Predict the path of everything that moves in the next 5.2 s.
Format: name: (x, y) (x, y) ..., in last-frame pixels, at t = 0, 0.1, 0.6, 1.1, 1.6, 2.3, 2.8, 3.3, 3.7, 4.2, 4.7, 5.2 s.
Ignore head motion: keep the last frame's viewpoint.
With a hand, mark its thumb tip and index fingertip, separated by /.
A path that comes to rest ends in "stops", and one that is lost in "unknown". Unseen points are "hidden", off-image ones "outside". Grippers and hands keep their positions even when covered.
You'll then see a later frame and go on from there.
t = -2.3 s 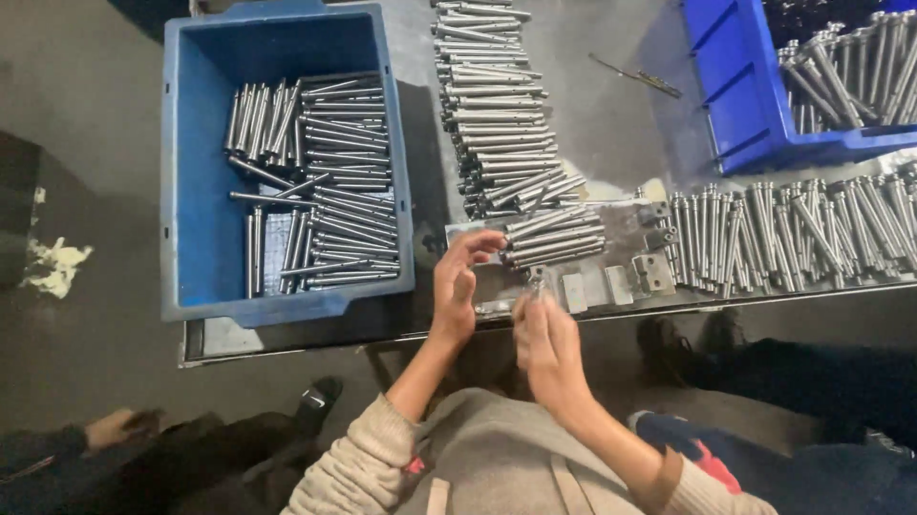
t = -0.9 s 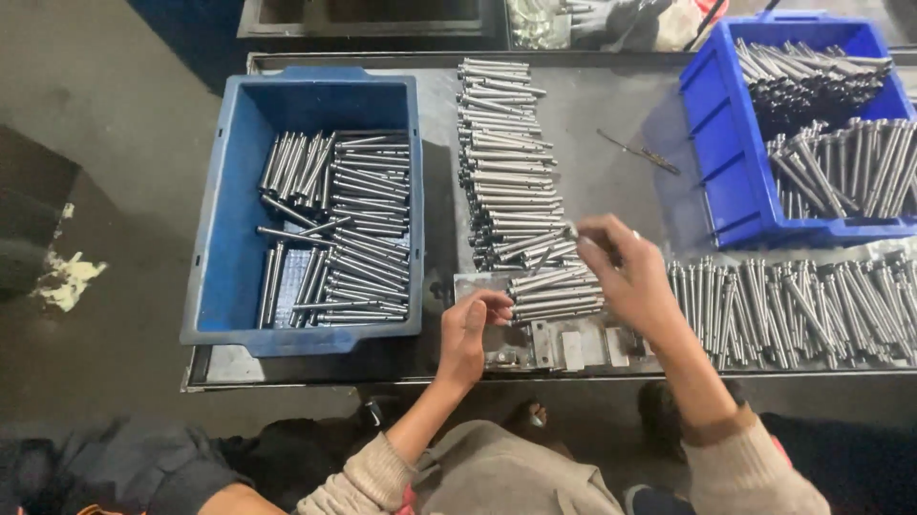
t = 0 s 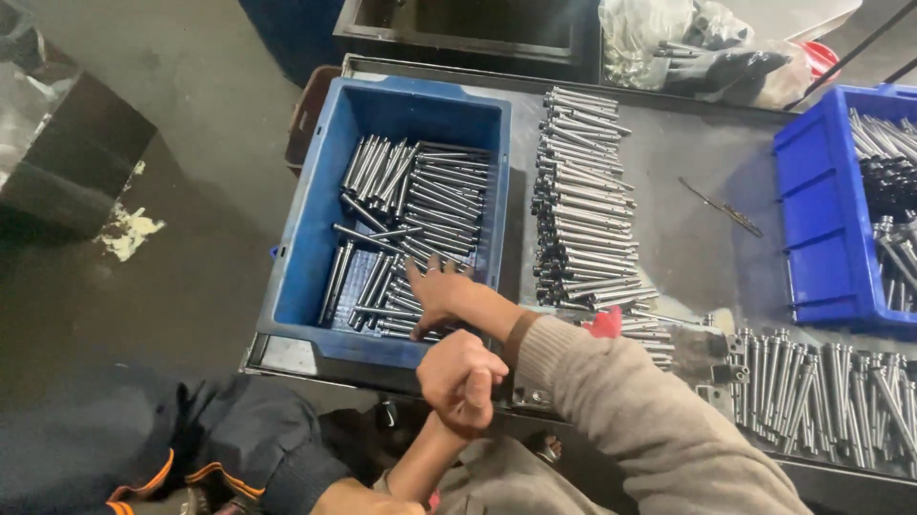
bundle of steel tubes: (415, 298) (415, 298) (433, 282) (424, 276) (562, 330) (570, 370) (536, 348) (535, 351) (546, 361) (545, 366) (551, 370) (543, 354)
steel tube: hidden hidden hidden hidden hidden (610, 377) (610, 453) (547, 461) (631, 448) (657, 441) hidden hidden
left hand: (480, 365)/(504, 377) (439, 333)/(469, 344) (416, 308)/(440, 321) (412, 303)/(436, 314) (596, 412)/(565, 298) (607, 397)/(600, 341) (574, 369)/(569, 334) (568, 373)/(563, 341) (583, 378)/(578, 351) (595, 380)/(590, 353) (602, 386)/(589, 351) (576, 369)/(568, 342)
right hand: (413, 343)/(407, 255) (422, 309)/(406, 256) (416, 305)/(415, 239) (406, 295)/(426, 259) (520, 360)/(566, 297) (605, 403)/(600, 359) (613, 424)/(591, 415) (552, 415)/(534, 443) (621, 444)/(615, 431) (629, 445)/(634, 440) (738, 378)/(744, 350) (575, 423)/(543, 441)

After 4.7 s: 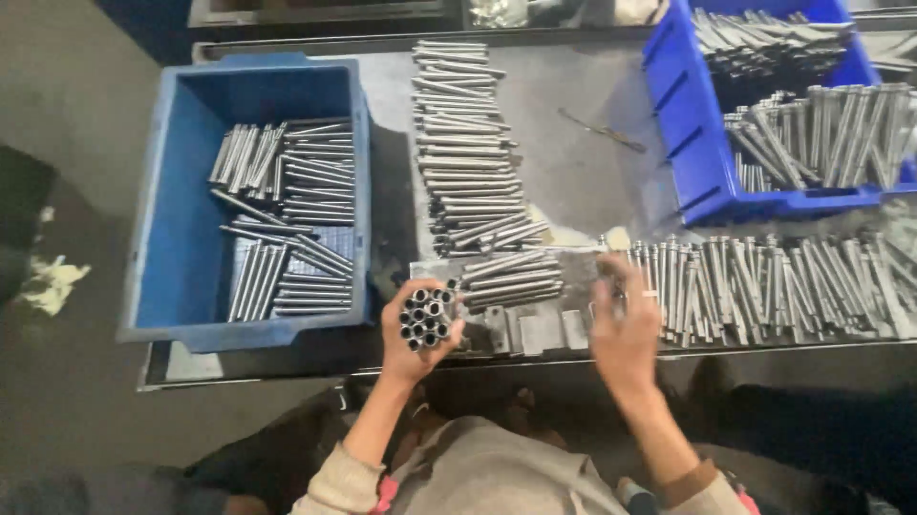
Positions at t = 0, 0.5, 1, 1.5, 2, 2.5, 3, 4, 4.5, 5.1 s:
bundle of steel tubes: (427, 318) (404, 304) (402, 315) (417, 305) (414, 303) (405, 308) (400, 307) (415, 303) (413, 298) (405, 302)
steel tube: hidden (456, 385) (423, 408) (547, 342) hidden hidden hidden hidden hidden hidden
steel tube: hidden hidden hidden hidden hidden (457, 302) (446, 402) (537, 327) hidden hidden
left hand: (467, 321)/(448, 290) (434, 309)/(421, 285) (431, 321)/(422, 295) (450, 309)/(434, 282) (452, 305)/(434, 281) (442, 312)/(430, 288) (431, 315)/(421, 291) (449, 307)/(437, 287) (450, 299)/(437, 282) (441, 308)/(426, 287)
right hand: (599, 286)/(599, 258) (452, 363)/(432, 387) (410, 394)/(425, 424) (518, 352)/(520, 346) (698, 274)/(747, 250) (456, 322)/(455, 321) (448, 373)/(440, 404) (510, 333)/(515, 332) (689, 267)/(750, 240) (479, 305)/(460, 305)

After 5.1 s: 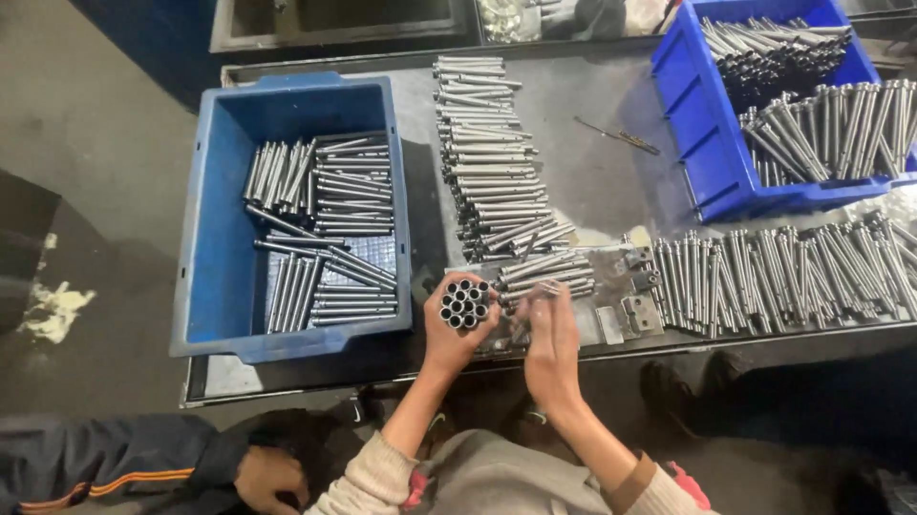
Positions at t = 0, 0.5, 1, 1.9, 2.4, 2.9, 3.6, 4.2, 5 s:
steel tube: (546, 303) (506, 408) (500, 407) hidden hidden hidden hidden hidden hidden
steel tube: hidden hidden hidden hidden (522, 317) (500, 405) (501, 401) (498, 392) (497, 408)
left hand: (501, 308)/(486, 288) (497, 313)/(487, 293) (499, 313)/(488, 296) (509, 307)/(498, 296) (522, 315)/(503, 286) (496, 316)/(483, 298) stops
right hand: (541, 303)/(521, 304) (498, 368)/(488, 397) (496, 359)/(488, 389) (683, 318)/(678, 305) (512, 323)/(496, 312) (495, 356)/(486, 389) (495, 359)/(490, 386) (498, 379)/(480, 387) (492, 367)/(487, 397)

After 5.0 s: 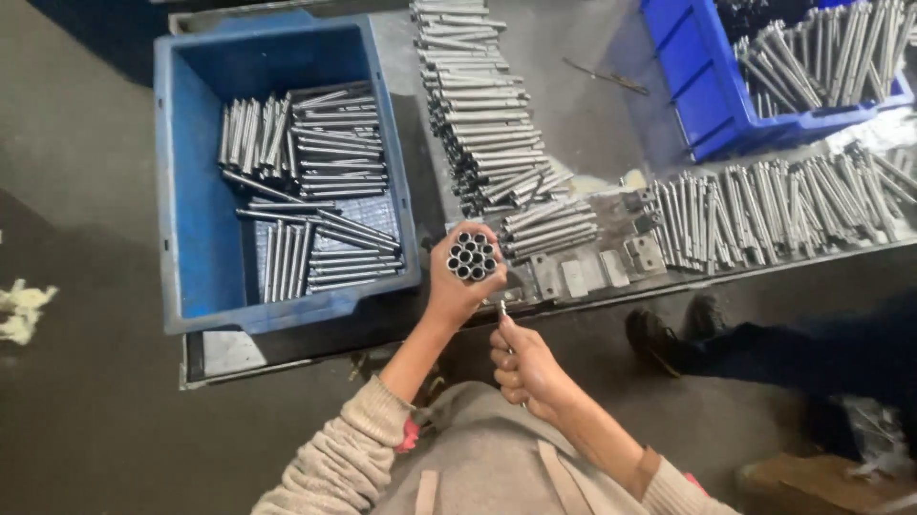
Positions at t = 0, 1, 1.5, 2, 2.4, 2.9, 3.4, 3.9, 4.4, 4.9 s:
steel tube: hidden hidden (518, 265) (511, 349) (511, 352) (561, 324) (593, 282) hidden hidden hidden
left hand: (507, 269)/(495, 244) (518, 241)/(503, 238) (533, 265)/(511, 245) (511, 256)/(495, 248) (509, 256)/(493, 249) (516, 254)/(500, 250) (512, 241)/(496, 245) (516, 256)/(504, 246) (494, 246)/(490, 251) (507, 253)/(499, 250)
right hand: (503, 316)/(502, 346) (692, 260)/(685, 242) (514, 279)/(501, 258) (505, 307)/(492, 333) (504, 312)/(495, 339) (567, 327)/(550, 323) (573, 294)/(577, 288) (671, 207)/(697, 175) (502, 318)/(491, 349) (499, 312)/(489, 336)

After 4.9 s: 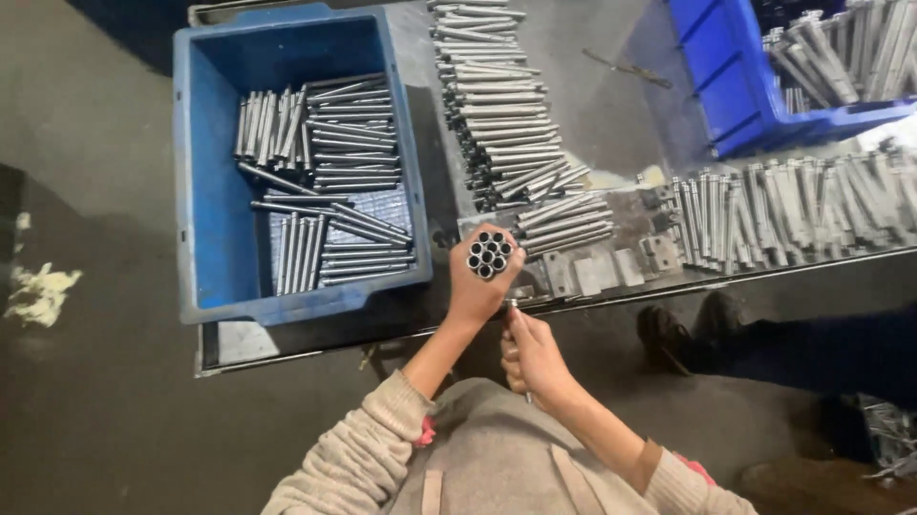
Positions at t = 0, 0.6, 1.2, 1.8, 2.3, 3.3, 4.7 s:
steel tube: (521, 352) (615, 278) (613, 264) hidden hidden hidden hidden
steel tube: hidden hidden hidden hidden (544, 322) (600, 275) hidden
right hand: (513, 309)/(503, 333) (591, 283)/(589, 272) (579, 275)/(581, 273) (742, 186)/(801, 149) (549, 299)/(523, 324) (574, 281)/(575, 277) (514, 313)/(510, 346)

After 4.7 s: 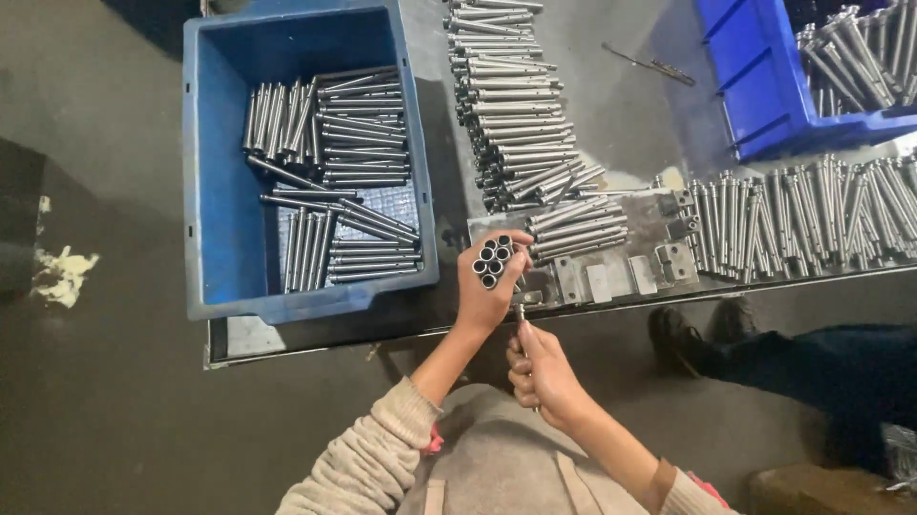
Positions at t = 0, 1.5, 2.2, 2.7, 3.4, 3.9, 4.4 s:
bundle of steel tubes: (493, 260) (528, 264) (487, 254) (493, 254) (488, 250) (486, 248) (495, 251)
steel tube: hidden (575, 269) (522, 351) (528, 357) (528, 352) (528, 347) (507, 71)
left hand: (522, 250)/(532, 245) (563, 257)/(550, 244) (519, 238)/(517, 245) (525, 241)/(521, 246) (521, 235)/(520, 242) (516, 236)/(512, 232) (532, 245)/(521, 229)
right hand: (523, 317)/(519, 351) (574, 272)/(574, 245) (519, 328)/(503, 348) (521, 318)/(512, 339) (521, 318)/(512, 342) (522, 318)/(522, 354) (497, 98)/(496, 62)

